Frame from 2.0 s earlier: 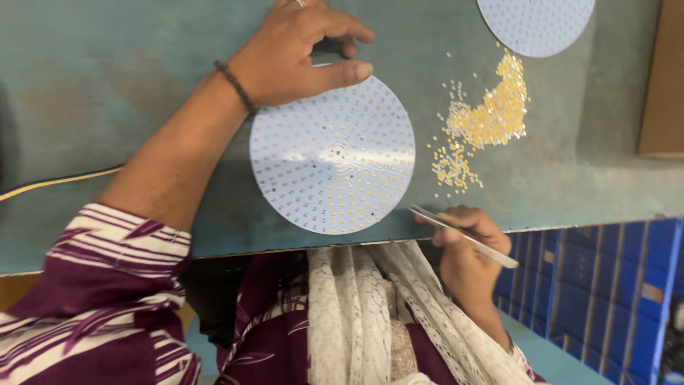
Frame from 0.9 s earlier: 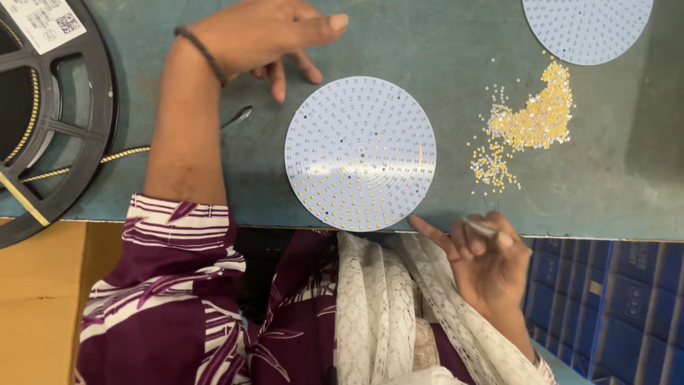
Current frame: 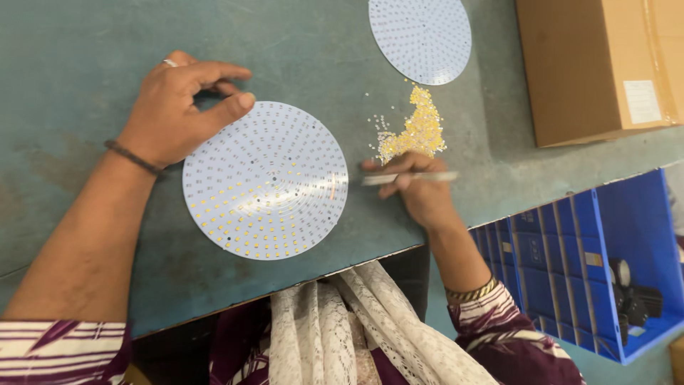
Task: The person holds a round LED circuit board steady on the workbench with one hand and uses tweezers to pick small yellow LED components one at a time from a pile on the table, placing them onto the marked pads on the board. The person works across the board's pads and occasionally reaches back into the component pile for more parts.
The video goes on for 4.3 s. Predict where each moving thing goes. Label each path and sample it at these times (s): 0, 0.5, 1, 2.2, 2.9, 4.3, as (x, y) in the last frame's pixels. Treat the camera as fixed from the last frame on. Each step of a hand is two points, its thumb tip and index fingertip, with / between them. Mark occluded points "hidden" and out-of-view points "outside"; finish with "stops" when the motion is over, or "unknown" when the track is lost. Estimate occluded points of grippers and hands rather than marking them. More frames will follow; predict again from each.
round white LED circuit board: (266, 180) (268, 174) (276, 174) (280, 172) (300, 183) (291, 190)
metal tweezers: (408, 178) (438, 187) (418, 231) (408, 216) (389, 215) (433, 209)
left hand: (262, 101)/(252, 71) (256, 103)/(247, 77) (280, 112)/(271, 85) (282, 111)/(274, 85) (312, 126)/(306, 92) (301, 132)/(300, 97)
right hand: (403, 180)/(395, 178) (430, 177)/(425, 183) (397, 219)/(407, 222) (392, 204)/(399, 203) (365, 204)/(374, 204) (407, 195)/(417, 195)

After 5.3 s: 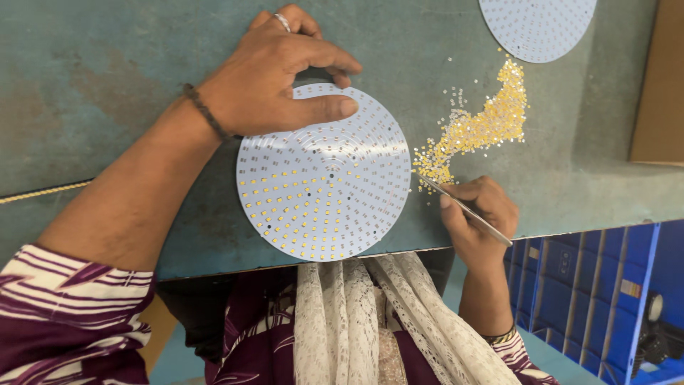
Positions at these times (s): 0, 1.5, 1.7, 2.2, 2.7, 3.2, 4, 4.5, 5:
round white LED circuit board: (324, 172) (332, 162) (331, 162) (320, 169) (322, 168) (333, 160) (326, 168) (323, 173) (322, 173)
metal tweezers: (465, 210) (417, 193) (414, 194) (480, 185) (470, 182) (385, 198) (458, 189) (452, 196) (450, 200)
left hand: (349, 117)/(355, 71) (367, 102)/(363, 61) (364, 104)/(362, 61) (343, 114)/(350, 72) (345, 114)/(352, 72) (363, 103)/(362, 63) (352, 110)/(356, 68) (344, 118)/(349, 75) (344, 120)/(349, 76)
right hand: (441, 194)/(448, 191) (392, 195)/(401, 183) (390, 196)/(398, 184) (455, 168)/(461, 164) (446, 167)/(455, 163) (362, 183)/(374, 180) (437, 169)/(448, 172) (432, 178)/(444, 179) (430, 182)/(439, 178)

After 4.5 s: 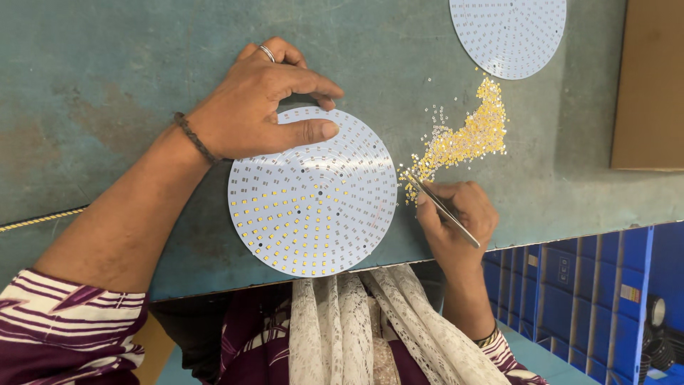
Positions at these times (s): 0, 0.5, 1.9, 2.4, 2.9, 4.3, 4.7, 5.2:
round white LED circuit board: (313, 191) (312, 192) (323, 176) (313, 187) (309, 193) (324, 177) (322, 175) (316, 188)
metal tweezers: (442, 209) (441, 213) (371, 192) (466, 196) (455, 197) (368, 185) (364, 182) (471, 235)
left hand: (331, 138)/(335, 96) (332, 139)/(336, 98) (351, 120)/(346, 84) (334, 130)/(339, 91) (326, 140)/(333, 99) (352, 115)/(349, 83) (354, 113)/(348, 81) (340, 129)/(340, 91)
right hand: (422, 191)/(433, 192) (420, 196)/(429, 191) (348, 193)/(352, 179) (444, 177)/(450, 179) (432, 182)/(442, 180) (347, 191)/(346, 176) (341, 189)/(342, 173) (438, 217)/(448, 212)

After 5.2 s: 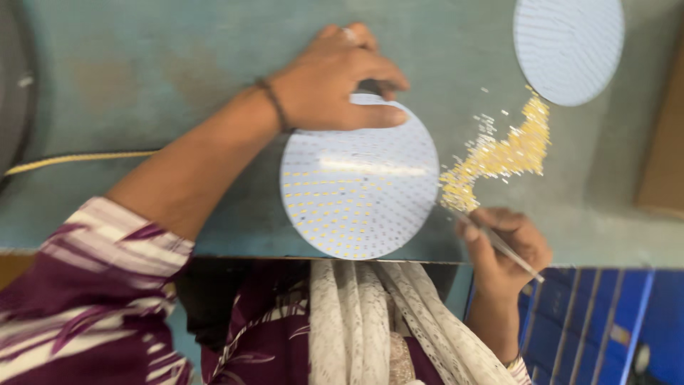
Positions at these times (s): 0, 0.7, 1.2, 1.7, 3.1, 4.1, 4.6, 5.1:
round white LED circuit board: (360, 176) (342, 192) (347, 191) (347, 190) (356, 182) (323, 152) (330, 172) (331, 170)
metal tweezers: (499, 245) (458, 265) (454, 263) (457, 266) (456, 273) (480, 256) (460, 254) (454, 255)
left hand: (396, 124)/(399, 89) (368, 146)/(372, 110) (369, 145)/(380, 109) (369, 141)/(378, 107) (390, 130)/(393, 93) (358, 72)/(351, 33) (369, 104)/(366, 68) (369, 102)/(367, 66)
right hand: (469, 223)/(479, 220) (444, 246)/(451, 248) (438, 247)/(451, 250) (440, 248)/(450, 253) (436, 252)/(436, 251) (466, 234)/(468, 233) (446, 233)/(457, 237) (438, 236)/(451, 240)

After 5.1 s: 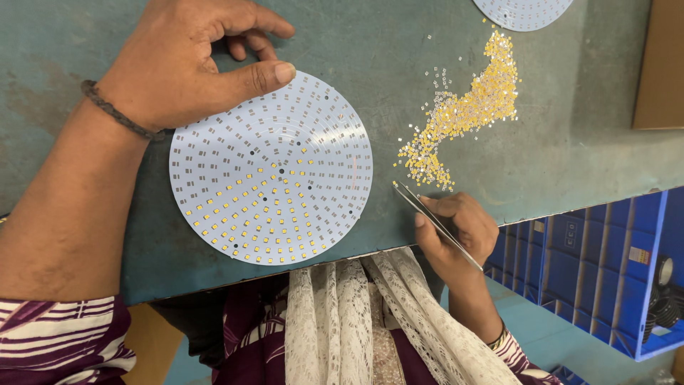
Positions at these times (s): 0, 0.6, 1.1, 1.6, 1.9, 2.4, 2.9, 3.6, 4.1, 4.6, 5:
round white LED circuit board: (271, 167) (286, 161) (283, 162) (275, 170) (275, 169) (275, 170) (284, 167) (273, 176) (274, 173) (275, 171) (287, 167)
metal tweezers: (439, 227) (375, 232) (370, 233) (438, 213) (436, 215) (435, 211) (369, 251) (454, 226) (439, 219) (431, 213) (381, 261)
left hand: (291, 77)/(282, 32) (305, 69)/(291, 23) (302, 71)/(290, 26) (291, 84)/(282, 37) (294, 84)/(280, 42) (292, 82)/(282, 37) (305, 74)/(293, 31) (291, 93)/(284, 48) (289, 91)/(278, 50) (291, 88)/(279, 48) (306, 79)/(296, 35)
right hand: (419, 209)/(433, 210) (352, 219)/(363, 216) (351, 219)/(360, 215) (420, 195)/(431, 194) (416, 197)/(427, 194) (417, 195)/(429, 192) (349, 232)/(359, 231) (434, 197)/(444, 195) (417, 199)/(427, 198) (412, 194)/(424, 195) (358, 244)/(372, 241)

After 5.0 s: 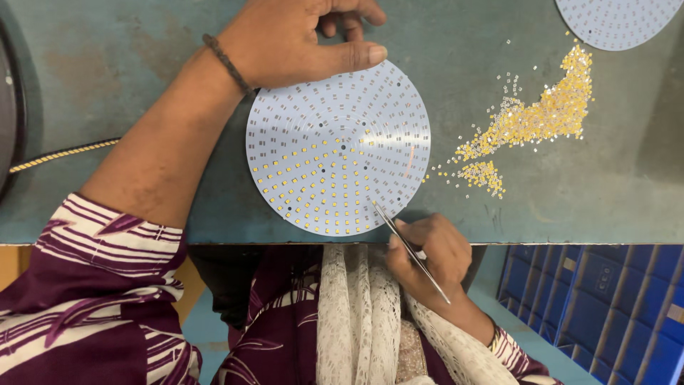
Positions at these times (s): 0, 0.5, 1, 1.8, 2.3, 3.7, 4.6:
round white LED circuit board: (339, 145) (335, 149) (328, 153) (332, 154) (326, 156) (322, 160) (313, 164)
metal tweezers: (413, 253) (399, 252) (452, 241) (392, 270) (400, 279) (392, 283) (458, 248)
left hand: (375, 61)/(372, 19) (372, 65)/(369, 23) (365, 70)/(363, 30) (371, 73)/(367, 29) (358, 79)/(358, 37) (360, 83)/(357, 40) (342, 86)/(344, 49)
right hand: (392, 233)/(407, 232) (380, 230)/(397, 234) (435, 220)/(448, 226) (377, 247)/(386, 244) (379, 250)/(392, 248) (376, 257)/(389, 262) (444, 222)/(455, 225)

